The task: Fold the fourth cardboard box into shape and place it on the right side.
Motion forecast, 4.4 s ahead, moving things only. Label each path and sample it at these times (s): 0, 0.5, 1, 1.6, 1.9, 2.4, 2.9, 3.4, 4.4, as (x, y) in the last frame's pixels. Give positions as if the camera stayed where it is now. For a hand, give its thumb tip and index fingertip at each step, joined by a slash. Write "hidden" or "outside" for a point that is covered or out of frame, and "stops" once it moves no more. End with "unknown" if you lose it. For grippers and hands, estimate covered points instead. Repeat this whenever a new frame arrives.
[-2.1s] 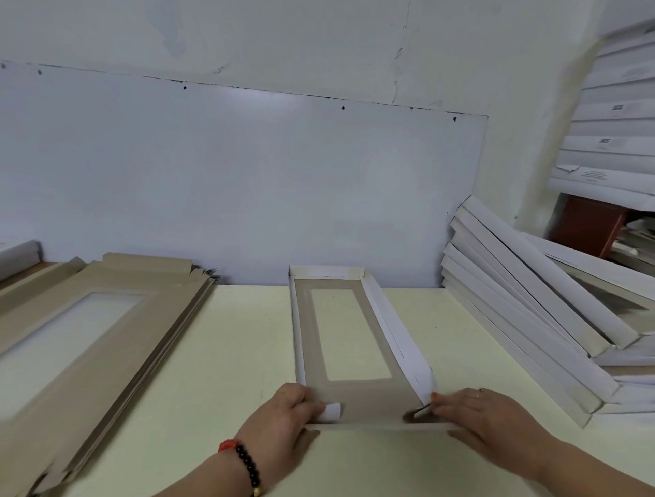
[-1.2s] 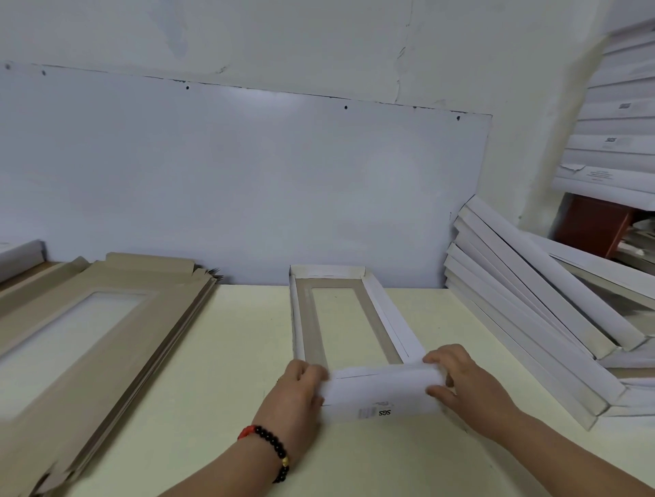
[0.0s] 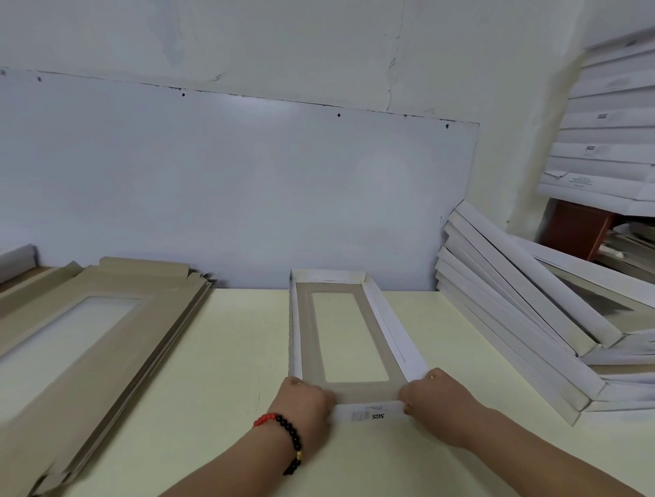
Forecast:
left hand: (309, 401)/(321, 405) (315, 399)/(322, 406) (313, 400)/(321, 407) (313, 402)/(321, 409) (314, 402)/(321, 408) (314, 409)/(321, 412) (287, 415)/(310, 394) (296, 400)/(310, 400) (289, 406)/(309, 403)
right hand: (406, 393)/(410, 403) (361, 445)/(364, 435) (437, 452)/(443, 432) (422, 421)/(415, 389) (417, 417)/(417, 382) (408, 416)/(408, 386) (349, 429)/(351, 427) (347, 419)/(333, 407) (336, 486)/(326, 452)

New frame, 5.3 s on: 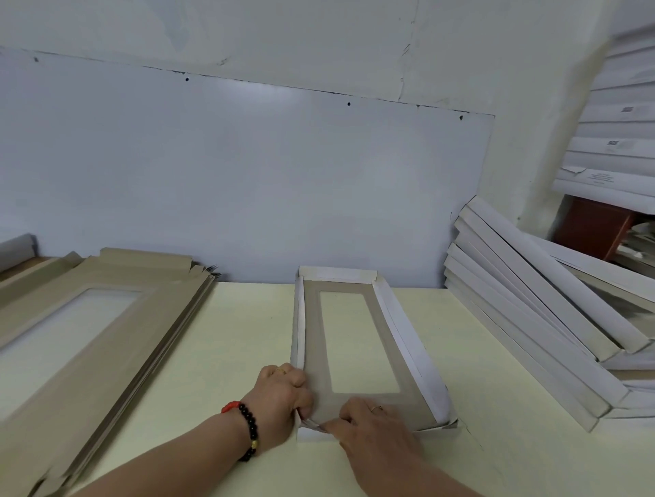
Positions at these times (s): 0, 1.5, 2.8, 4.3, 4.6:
white windowed cardboard box: (358, 344) (356, 347) (335, 337) (328, 336) (328, 336)
left hand: (282, 410)/(306, 414) (283, 411)/(304, 417) (258, 393)/(276, 385) unknown
right hand: outside/(325, 460) (322, 432)/(308, 413) (392, 467)/(383, 442) (359, 434)/(356, 426) (361, 431)/(352, 420)

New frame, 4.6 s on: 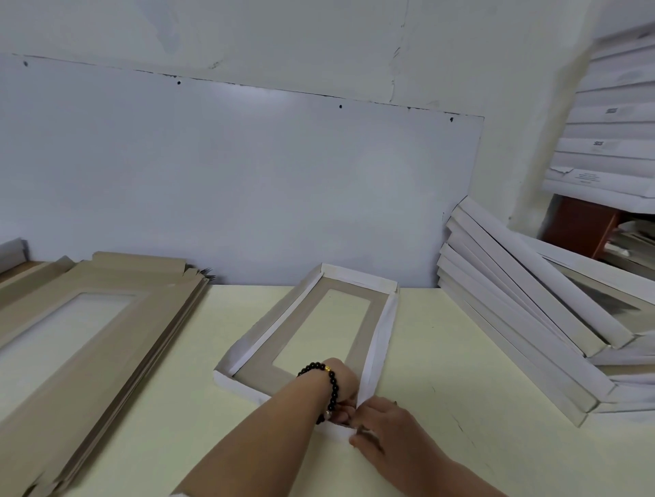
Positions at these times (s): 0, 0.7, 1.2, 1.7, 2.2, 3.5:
white windowed cardboard box: (321, 337) (322, 337) (323, 338) (323, 339) (332, 345) (371, 365)
left hand: (340, 401)/(350, 409) (351, 414)/(346, 419) (351, 445)/(349, 425) (362, 433)/(357, 408) (348, 438)/(359, 414) (293, 413)/(292, 416)
right hand: (354, 430)/(345, 419) (350, 429)/(351, 411) (354, 433)/(348, 420) (368, 436)/(351, 410) (367, 414)/(361, 416) (450, 406)/(449, 418)

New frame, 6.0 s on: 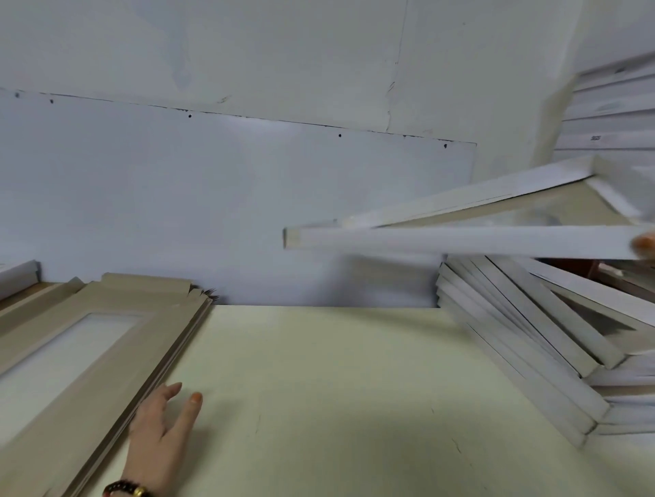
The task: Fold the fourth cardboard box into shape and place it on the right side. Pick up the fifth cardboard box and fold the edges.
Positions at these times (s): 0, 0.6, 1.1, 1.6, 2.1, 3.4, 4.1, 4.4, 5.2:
flat brown windowed box blank: (63, 371) (63, 371) (63, 371) (63, 371) (55, 368) hidden (58, 292) (161, 280) (350, 386)

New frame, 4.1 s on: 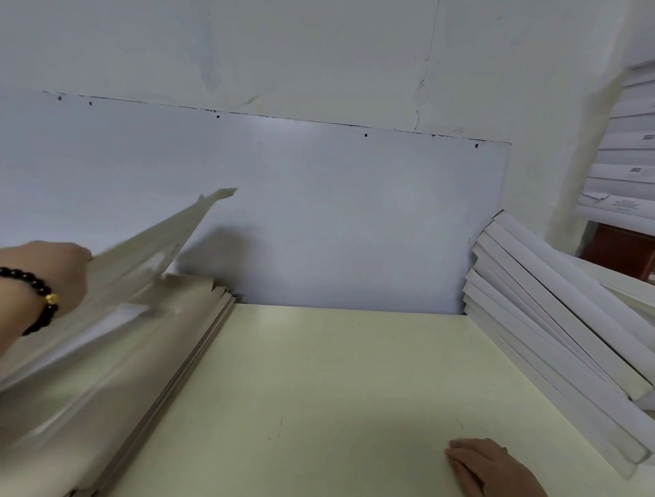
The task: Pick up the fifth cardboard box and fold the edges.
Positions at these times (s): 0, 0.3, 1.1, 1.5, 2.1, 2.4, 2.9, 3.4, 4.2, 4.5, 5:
flat brown windowed box blank: (92, 287) (190, 278) (376, 396) (376, 389) (371, 384) (370, 383) (370, 382) (370, 401) (372, 409) stops
left hand: (73, 280)/(81, 275) (156, 275)/(189, 257) outside/(357, 463) unknown

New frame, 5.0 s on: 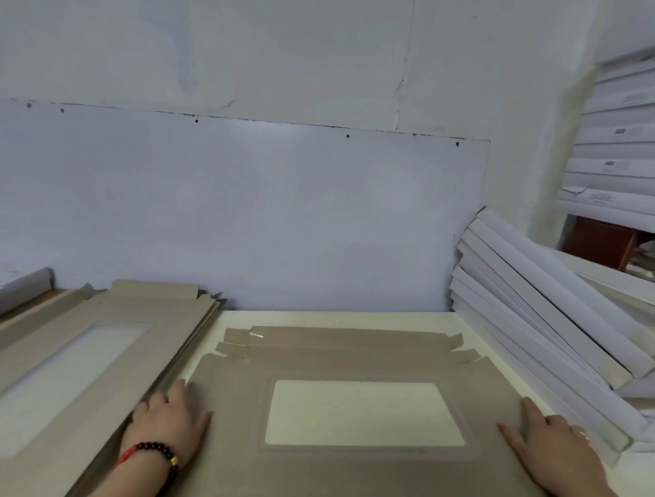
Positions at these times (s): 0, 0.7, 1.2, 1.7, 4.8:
flat brown windowed box blank: (360, 414) (367, 445) (366, 444) (365, 444) hidden
left hand: (209, 403)/(179, 377) (221, 421)/(214, 395) (309, 432)/(292, 390) (217, 400)/(191, 372) unknown
right hand: (498, 412)/(520, 386) (506, 414)/(496, 398) (363, 458)/(370, 437) (505, 406)/(523, 389) unknown

